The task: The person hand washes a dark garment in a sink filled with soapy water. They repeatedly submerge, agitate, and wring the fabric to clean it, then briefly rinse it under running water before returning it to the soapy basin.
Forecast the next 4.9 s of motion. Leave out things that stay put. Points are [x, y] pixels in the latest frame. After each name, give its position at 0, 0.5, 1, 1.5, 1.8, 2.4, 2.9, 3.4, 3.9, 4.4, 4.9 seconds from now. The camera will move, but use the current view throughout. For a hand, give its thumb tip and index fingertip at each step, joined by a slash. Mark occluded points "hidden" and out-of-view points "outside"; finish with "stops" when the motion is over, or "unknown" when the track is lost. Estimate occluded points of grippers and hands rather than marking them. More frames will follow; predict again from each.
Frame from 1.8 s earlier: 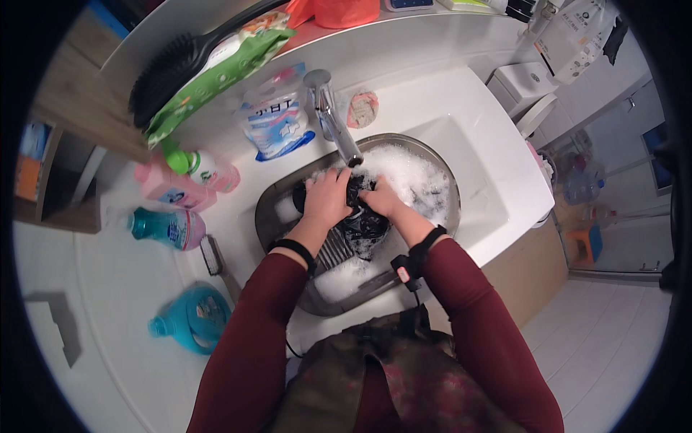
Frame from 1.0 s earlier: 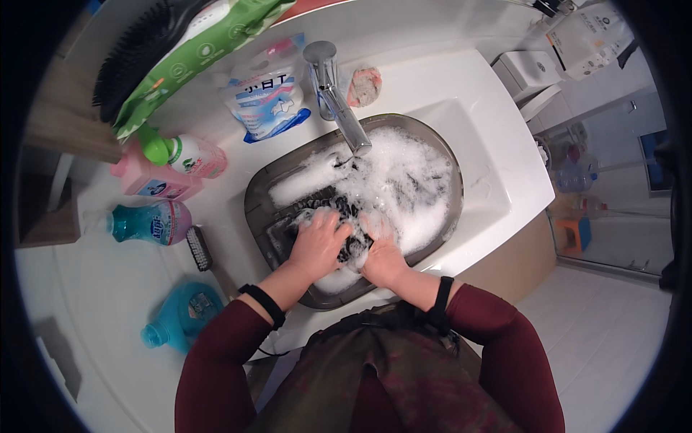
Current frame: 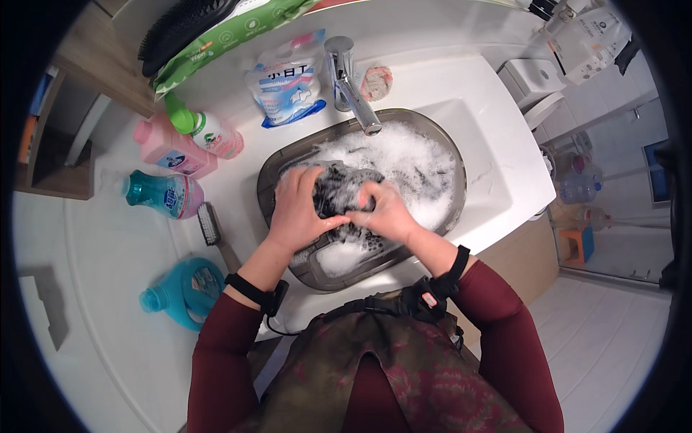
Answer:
black garment: [344, 197] [347, 220] [357, 204] [367, 209] [348, 208] [343, 216] [361, 187] [356, 205] [349, 217] [370, 213] [367, 187]
left hand: [343, 221]/[323, 172] [336, 242]/[347, 208] [346, 220]/[355, 180] [360, 219]/[348, 191] [353, 253]/[326, 183] [335, 231]/[339, 200] [361, 207]/[356, 169] [350, 233]/[349, 170] [335, 236]/[340, 199] [358, 224]/[365, 188] [355, 201]/[366, 152]
right hand: [351, 216]/[366, 204] [361, 248]/[367, 197] [373, 216]/[378, 179] [383, 177]/[383, 179] [362, 199]/[361, 177] [345, 238]/[346, 199] [375, 163]/[372, 155] [362, 193]/[349, 181] [361, 254]/[344, 196] [367, 225]/[367, 189] [362, 193]/[371, 164]

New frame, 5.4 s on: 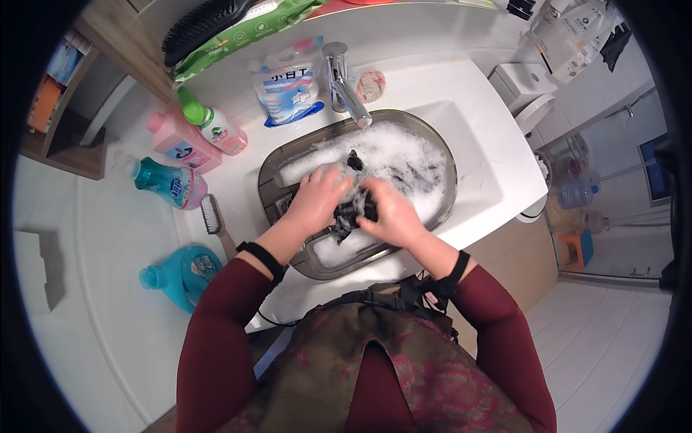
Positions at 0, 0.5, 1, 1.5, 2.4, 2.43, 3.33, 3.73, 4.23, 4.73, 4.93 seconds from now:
black garment: [353, 204] [344, 211] [364, 194] [352, 195] [350, 212] [351, 211] [342, 214] [354, 209] [346, 199] [355, 200] [362, 197]
left hand: [333, 220]/[350, 180] [329, 240]/[350, 200] [362, 202]/[366, 156] [343, 225]/[345, 182] [358, 216]/[359, 183] [358, 212]/[359, 180] [334, 252]/[331, 199] [353, 238]/[340, 187] [345, 231]/[330, 170] [327, 232]/[313, 197] [308, 206]/[300, 192]
right hand: [360, 223]/[363, 181] [348, 242]/[355, 197] [371, 186]/[375, 169] [354, 182]/[365, 171] [365, 209]/[366, 191] [364, 204]/[365, 185] [357, 255]/[346, 219] [364, 227]/[353, 195] [351, 236]/[363, 183] [387, 197]/[389, 164] [419, 173]/[417, 154]

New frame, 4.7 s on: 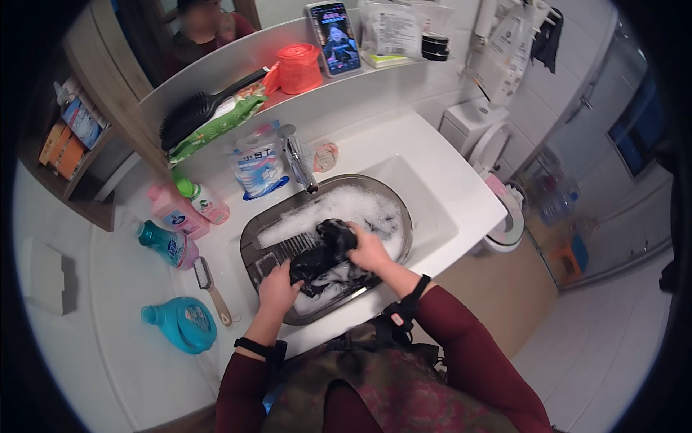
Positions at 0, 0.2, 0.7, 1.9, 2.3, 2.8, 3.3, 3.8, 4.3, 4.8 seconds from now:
black garment: [322, 257] [326, 252] [334, 248] [346, 245] [341, 235] [333, 234] [328, 219] [314, 227] [325, 204] [337, 218]
left hand: [301, 286]/[287, 257] [279, 263]/[273, 252] [362, 280]/[338, 241] [340, 262]/[326, 254] [297, 224]/[304, 218] [286, 219]/[289, 208] [268, 218]/[274, 201] [267, 204]/[276, 187] [279, 208]/[264, 198] [291, 235]/[289, 224]
right hand: [350, 251]/[348, 222] [376, 225]/[373, 210] [383, 265]/[356, 231] [368, 222]/[365, 214] [364, 209]/[359, 193] [349, 231]/[343, 225] [353, 183]/[345, 182] [323, 248]/[326, 232] [354, 134]/[337, 131] [357, 151]/[346, 155]

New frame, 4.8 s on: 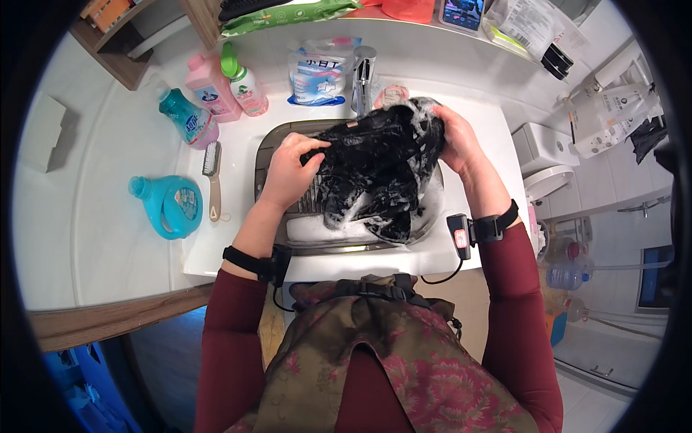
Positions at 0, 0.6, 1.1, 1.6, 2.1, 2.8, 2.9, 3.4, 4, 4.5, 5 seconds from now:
black garment: [376, 165] [369, 180] [362, 177] [393, 142] [420, 108] [380, 190] [379, 187] [376, 206] [378, 190] [374, 204] [373, 201]
left hand: [320, 159]/[323, 147] [304, 164]/[297, 163] [305, 141]/[302, 136] [389, 159]/[375, 92] [371, 162]/[369, 143] [367, 237]/[388, 191] [368, 234]/[387, 187] [358, 203]/[360, 196] [368, 215]/[366, 177] [362, 233]/[362, 209] [368, 209]/[364, 195]
right hand: [431, 109]/[418, 107] [427, 134]/[425, 124] [415, 160]/[417, 139] [404, 105]/[405, 85] [484, 92]/[445, 61] [400, 236]/[391, 197] [395, 238]/[392, 196] [393, 216]/[393, 205] [401, 201]/[400, 188] [383, 231]/[376, 208] [387, 198]/[385, 195]

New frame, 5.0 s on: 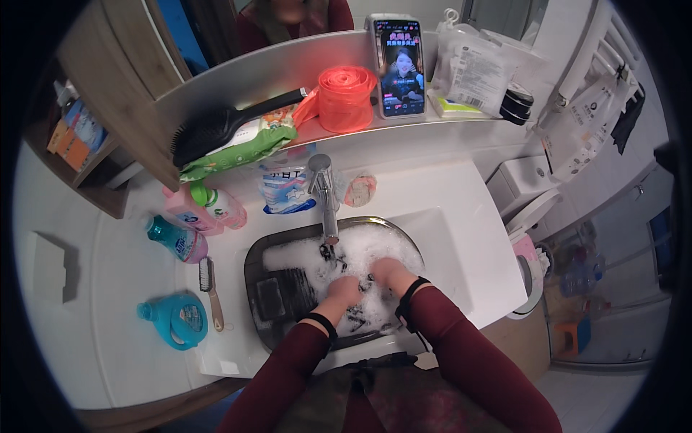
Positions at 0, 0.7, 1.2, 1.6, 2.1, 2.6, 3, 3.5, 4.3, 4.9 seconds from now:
black garment: [363, 287] [365, 285] [369, 294] [365, 287] [372, 286] [367, 301] [363, 290] [368, 276] [367, 277] [363, 282]
left hand: [359, 296]/[354, 282] [348, 318]/[338, 270] [351, 296]/[351, 294] [351, 274]/[352, 258] [356, 322]/[361, 290] [350, 292]/[351, 288] [332, 286]/[330, 267] [346, 324]/[357, 283] [342, 279]/[348, 262] [363, 319]/[347, 277]
right hand: [376, 280]/[375, 278] [369, 325]/[358, 294] [375, 305]/[375, 302] [376, 280]/[378, 261] [372, 326]/[371, 298] [377, 296]/[383, 294] [391, 271]/[398, 262] [394, 308]/[379, 290] [374, 276]/[373, 263] [382, 298]/[377, 275]

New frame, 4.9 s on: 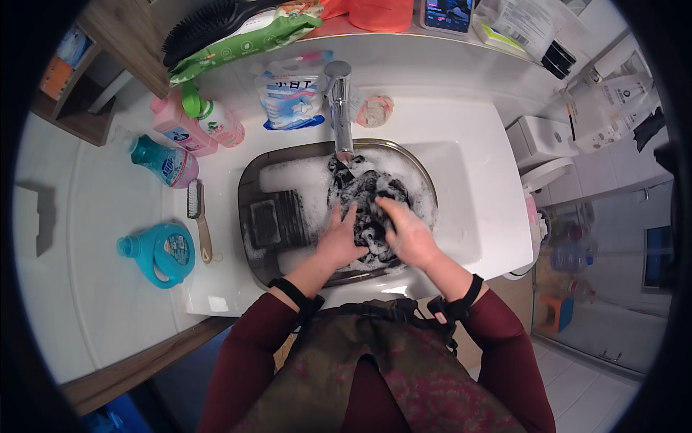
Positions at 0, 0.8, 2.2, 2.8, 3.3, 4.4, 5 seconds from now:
black garment: [370, 211] [370, 224] [374, 222] [386, 208] [366, 209] [358, 200] [309, 211]
left hand: [365, 253]/[351, 205] [347, 208]/[350, 202] [358, 223]/[359, 219] [340, 226]/[344, 202] [353, 250]/[355, 198] [322, 210]/[306, 183] [301, 232]/[288, 169]
right hand: [389, 231]/[387, 204] [378, 214]/[378, 210] [374, 213]/[381, 212] [419, 185]/[418, 172] [379, 251]/[377, 211] [397, 202]/[399, 191] [317, 205]/[333, 184]

